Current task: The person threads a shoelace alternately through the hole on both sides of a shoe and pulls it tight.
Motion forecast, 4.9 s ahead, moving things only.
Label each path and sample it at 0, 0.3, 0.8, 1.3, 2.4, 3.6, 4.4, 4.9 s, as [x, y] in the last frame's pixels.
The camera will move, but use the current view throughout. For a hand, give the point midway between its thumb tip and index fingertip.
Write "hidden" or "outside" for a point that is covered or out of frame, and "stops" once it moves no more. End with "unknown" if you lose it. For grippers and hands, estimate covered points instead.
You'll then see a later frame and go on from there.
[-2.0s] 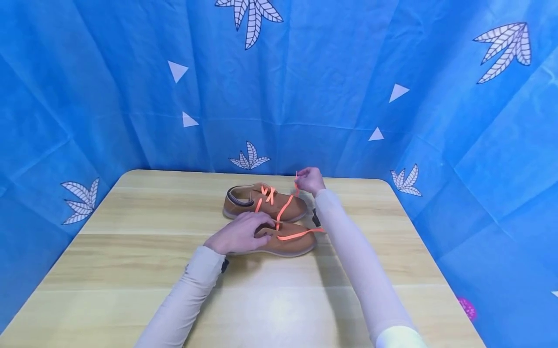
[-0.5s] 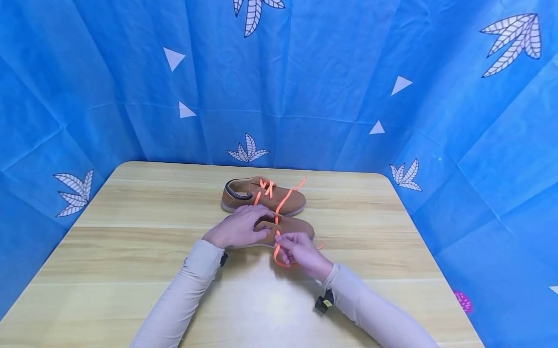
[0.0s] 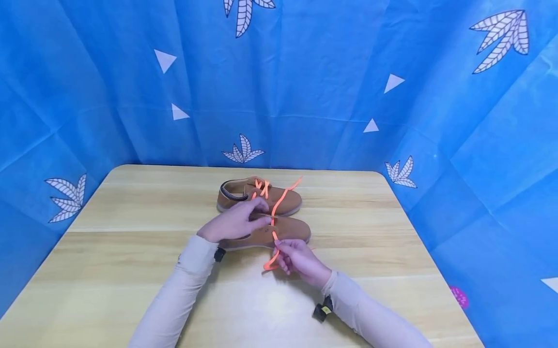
right hand: [270, 250] [269, 255] [271, 257] [269, 246] [266, 256] [276, 324] [283, 253] [274, 196]

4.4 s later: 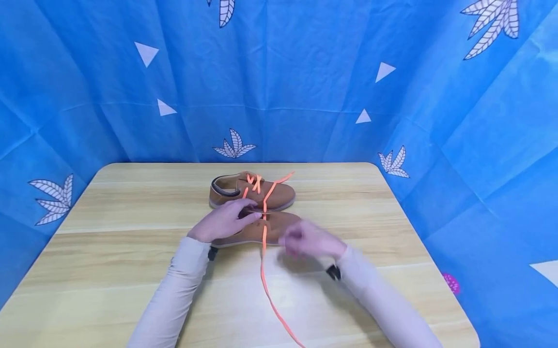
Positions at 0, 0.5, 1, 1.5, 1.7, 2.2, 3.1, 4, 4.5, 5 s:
left hand: [256, 213] [254, 216] [253, 218] [253, 217] [253, 217] [253, 217] [252, 213] [252, 222] [253, 223] [255, 226]
right hand: [276, 247] [267, 190] [283, 178] [274, 180] [274, 179] [278, 156] [277, 133] [260, 222] [261, 228] [263, 232]

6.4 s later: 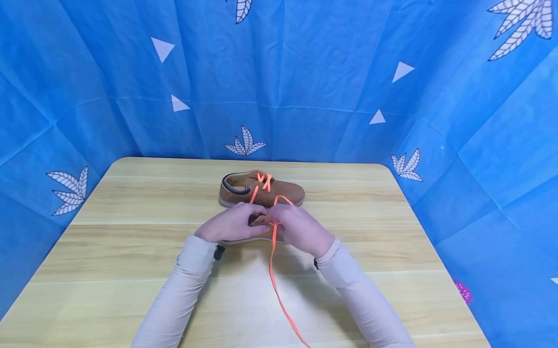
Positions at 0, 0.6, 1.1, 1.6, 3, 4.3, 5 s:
left hand: [267, 227] [268, 228] [267, 224] [261, 205] [237, 201] [244, 197] [237, 179]
right hand: [270, 225] [266, 225] [285, 227] [285, 227] [285, 225] stops

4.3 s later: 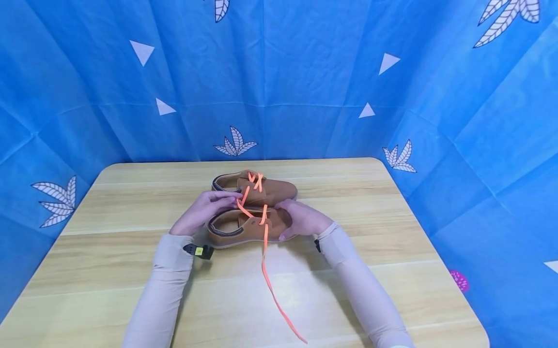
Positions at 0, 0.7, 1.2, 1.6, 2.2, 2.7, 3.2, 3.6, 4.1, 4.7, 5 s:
orange shoelace: [265, 227] [265, 225] [265, 225] [265, 226] [264, 237] [263, 224] [269, 208] [273, 202] [272, 212] [268, 217] [268, 217]
left hand: [234, 198] [226, 180] [216, 187] [209, 204] [237, 199] [247, 208] [247, 213] [248, 218] [248, 215] stops
right hand: [274, 223] [274, 224] [274, 224] [271, 231] [260, 244] [258, 217] [263, 182] [269, 143] [255, 161] [258, 182] [260, 188]

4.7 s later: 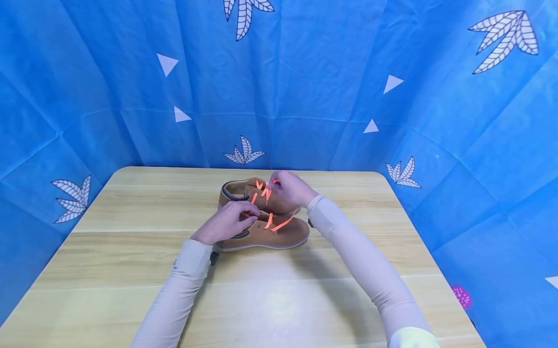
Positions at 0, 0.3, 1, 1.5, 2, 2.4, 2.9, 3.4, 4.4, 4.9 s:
left hand: [255, 219] [254, 219] [254, 219] [255, 219] [254, 219] [254, 219] [255, 219] [255, 220] [268, 231] [270, 228]
right hand: [266, 189] [268, 195] [270, 204] [267, 204] [266, 200] [265, 203] [263, 205] [260, 209] [260, 207] [264, 205]

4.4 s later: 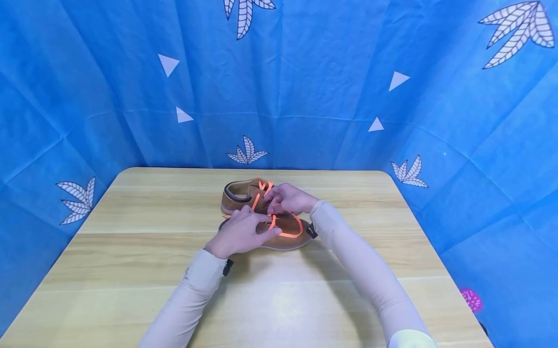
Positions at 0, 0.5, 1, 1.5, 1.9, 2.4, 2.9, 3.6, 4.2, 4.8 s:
orange shoelace: [280, 226] [278, 225] [282, 223] [276, 221] [271, 229] [271, 231] [268, 231] [267, 233] [268, 234] [264, 230]
left hand: [271, 232] [273, 230] [271, 220] [270, 237] [266, 283] [262, 296] [253, 266] [259, 266] [252, 273] [251, 247]
right hand: [263, 208] [267, 206] [284, 230] [285, 230] [286, 230] [286, 230] [286, 230] [286, 230] [285, 230] [252, 239]

